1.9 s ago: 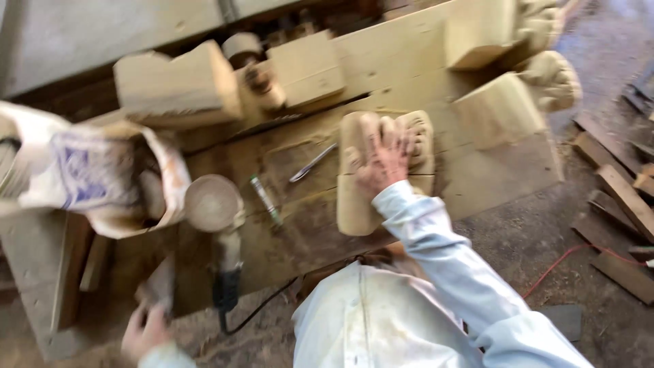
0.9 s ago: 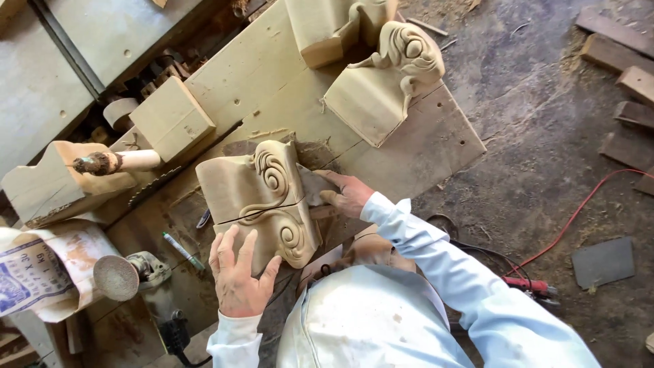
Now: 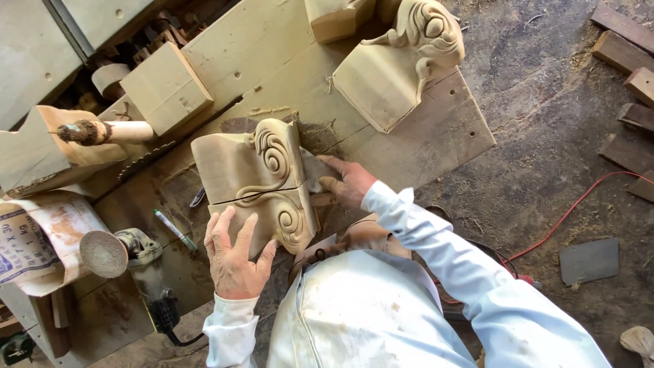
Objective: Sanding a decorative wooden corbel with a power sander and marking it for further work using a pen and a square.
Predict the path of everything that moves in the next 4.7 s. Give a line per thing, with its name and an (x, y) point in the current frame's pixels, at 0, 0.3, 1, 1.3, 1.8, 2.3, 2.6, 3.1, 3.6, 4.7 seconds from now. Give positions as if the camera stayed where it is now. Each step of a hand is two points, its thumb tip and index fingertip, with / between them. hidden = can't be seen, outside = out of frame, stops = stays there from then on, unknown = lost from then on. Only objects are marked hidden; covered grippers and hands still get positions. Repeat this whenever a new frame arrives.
triangular square with wooden fence: (318, 179) (323, 199) (314, 162) (313, 156) (331, 219) (85, 351) (125, 306) (113, 314) stops
blue and white ballpoint pen: (198, 197) (198, 197) (198, 197) (198, 197) (198, 197) (198, 197) (198, 197) (198, 197) (201, 179) (177, 158)
carved wooden corbel with flat back: (262, 220) (262, 220) (262, 220) (262, 220) (262, 220) (266, 217) (283, 204) (291, 205) (290, 216) (264, 231)
carved wooden corbel with scroll: (247, 163) (247, 163) (247, 163) (247, 163) (247, 163) (250, 161) (270, 147) (276, 145) (278, 156) (258, 164)
left hand: (275, 238)/(254, 218) (275, 237)/(254, 218) (274, 239)/(254, 219) (273, 239)/(253, 218) (262, 251)/(239, 227) (99, 351)/(98, 349) (123, 308)/(112, 317) (193, 235)/(170, 230) (205, 205)/(187, 187) (191, 163)/(194, 164)
right hand: (321, 182)/(318, 159) (325, 202)/(321, 179) (317, 164)/(311, 142) (315, 157)/(306, 137) (339, 227)/(331, 204) (240, 282)/(203, 236) (266, 255)/(216, 191) (274, 250)/(222, 191) (272, 251)/(218, 193) (243, 215)/(209, 188)

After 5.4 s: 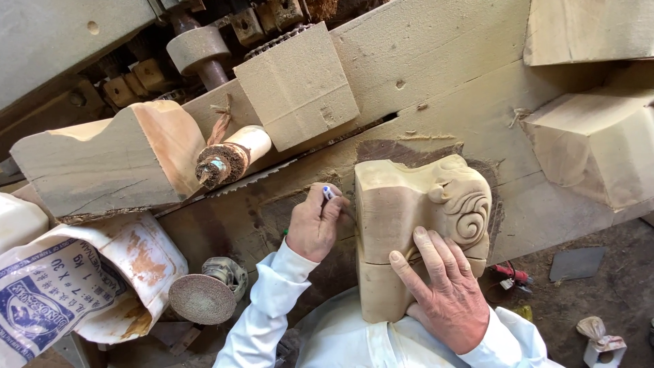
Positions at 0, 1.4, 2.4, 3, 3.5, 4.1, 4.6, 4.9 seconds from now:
blue and white ballpoint pen: (330, 196) (320, 202) (330, 221) (335, 225) (337, 196) (319, 197) (330, 207) (335, 183)
left hand: (338, 197)/(342, 200) (331, 208)/(329, 212) (336, 221)/(336, 222) (346, 228)/(339, 224) (342, 200)/(340, 206) (333, 199)/(333, 202) (346, 210)/(344, 213) (348, 191)/(345, 195)
right hand: (422, 288)/(395, 256) (418, 294)/(393, 258) (424, 294)/(395, 259) (412, 310)/(391, 256) (410, 311)/(390, 251) (410, 311)/(390, 251) (413, 306)/(391, 255) (414, 306)/(392, 255)

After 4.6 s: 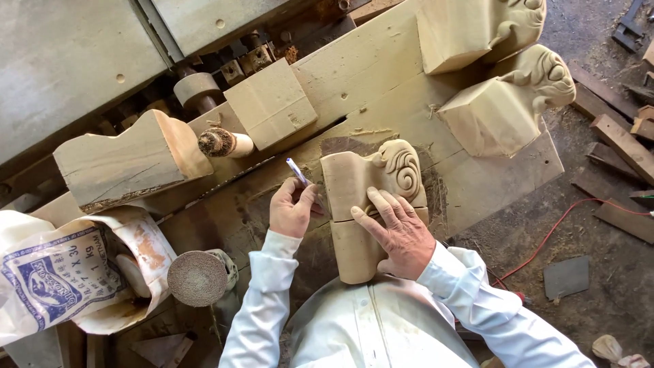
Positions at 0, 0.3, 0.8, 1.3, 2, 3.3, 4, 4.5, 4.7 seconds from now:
blue and white ballpoint pen: (299, 176) (305, 170) (315, 188) (289, 211) (323, 240) (313, 202) (292, 278) outside outside
carved wooden corbel with flat back: (373, 245) (373, 244) (374, 245) (388, 251) (388, 247) (388, 255) (375, 235) (380, 229) (381, 228)
carved wooden corbel with scroll: (372, 181) (372, 181) (373, 181) (383, 189) (376, 181) (377, 133) stops
left hand: (314, 184)/(314, 189) (318, 180)/(316, 184) (324, 190)/(320, 195) (296, 225)/(302, 225) (344, 241)/(329, 224) (343, 201)/(322, 198) (312, 266)/(303, 254) (241, 340)/(235, 336) (184, 355)/outside
right hand: (385, 269)/(352, 210) (386, 269)/(354, 211) (386, 268)/(354, 211) (425, 228)/(446, 196) (408, 260)/(415, 197) (400, 171)/(414, 149) (423, 255)/(415, 206) (398, 214)/(396, 180) (399, 217)/(399, 188)

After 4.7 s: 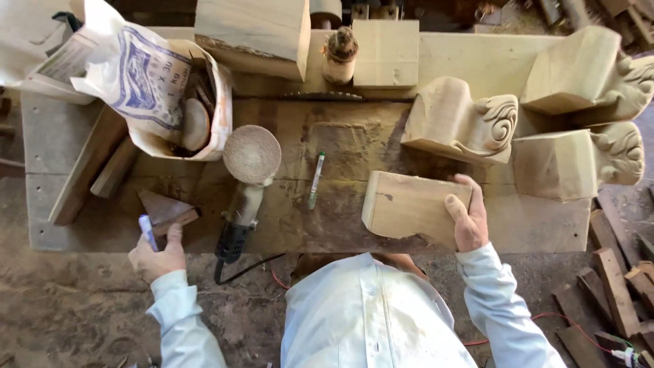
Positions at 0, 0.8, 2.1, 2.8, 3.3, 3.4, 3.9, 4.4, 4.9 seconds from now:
triangular square with wooden fence: (168, 213) (168, 262) (406, 190) (395, 189) stops
blue and white ballpoint pen: (148, 232) (154, 289) (351, 238) (345, 237) (335, 237) (330, 235) (336, 227) (365, 195) (357, 232)
left hand: (177, 225)/(148, 230) (184, 277)/(189, 290) (360, 230)/(361, 219) (356, 229)/(359, 220) (347, 227)/(353, 218) (344, 223)/(350, 215) (354, 214)/(360, 216) (382, 178)/(382, 173) (370, 218)/(372, 220)
right hand: (447, 195)/(458, 173) (403, 253)/(389, 235) (416, 182)/(418, 160) (410, 179)/(411, 159) (411, 178)/(412, 159) (410, 178)/(412, 159) (404, 191)/(412, 157) stops

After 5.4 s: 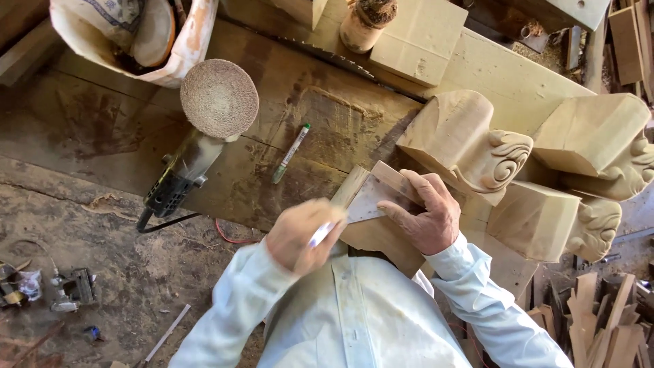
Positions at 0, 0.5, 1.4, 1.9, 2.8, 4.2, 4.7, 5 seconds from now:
triangular square with wooden fence: (374, 195) (373, 196) (373, 196) (374, 194) (484, 219) (349, 218) (343, 212) (342, 211)
blue and white ballpoint pen: (323, 233) (296, 262) (315, 233) (323, 244) (333, 186) (303, 220) (297, 226) (298, 225)
carved wooden corbel with flat back: (378, 219) (378, 219) (378, 219) (378, 219) (394, 210) (380, 203) stops
left hand: (344, 223)/(345, 224) (329, 247)/(325, 259) (344, 217)/(348, 215) (344, 222)/(346, 221) (345, 196)/(356, 180) (341, 236)/(333, 233) (334, 233)/(329, 229) (333, 236)/(329, 231)
right hand: (380, 206)/(403, 170) (381, 205)/(404, 171) (380, 206)/(403, 171) (379, 206)/(403, 171) (495, 218)/(469, 208) (330, 260)/(332, 234) (330, 254)/(329, 228) (331, 253)/(328, 229)

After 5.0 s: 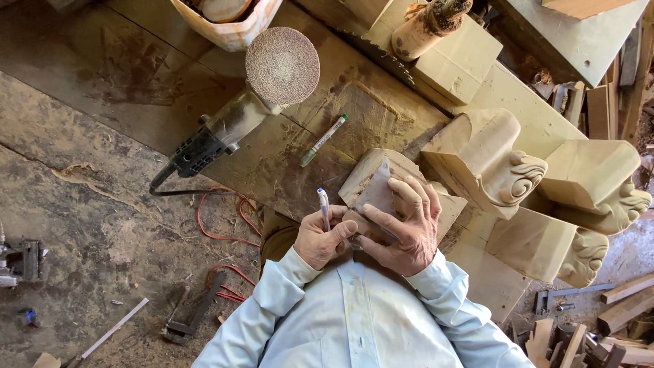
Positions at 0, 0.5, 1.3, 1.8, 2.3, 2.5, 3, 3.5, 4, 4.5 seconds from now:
triangular square with wooden fence: (374, 199) (372, 202) (373, 203) (379, 200) (381, 198) (380, 199) (379, 200) (378, 198) (380, 199) (435, 240)
blue and white ballpoint pen: (324, 209) (323, 213) (321, 212) (352, 200) (346, 228) (333, 233) (363, 193) (365, 188) (327, 242) (299, 233)
left hand: (359, 223)/(354, 219) (355, 227)/(351, 212) (351, 230)/(350, 217) (382, 186)/(384, 176) (374, 209)/(377, 197) (356, 218)/(367, 206) (390, 178)/(394, 168) (391, 172)/(399, 162) (347, 237)/(346, 239) (322, 234)/(331, 231)
right hand: (358, 238)/(363, 211) (360, 237)/(363, 209) (363, 236)/(368, 209) (365, 236)/(370, 208) (367, 234)/(373, 208) (369, 234)/(375, 209) (365, 235)/(371, 208) (364, 236)/(371, 208) (368, 234)/(374, 211) (466, 247)/(463, 251)

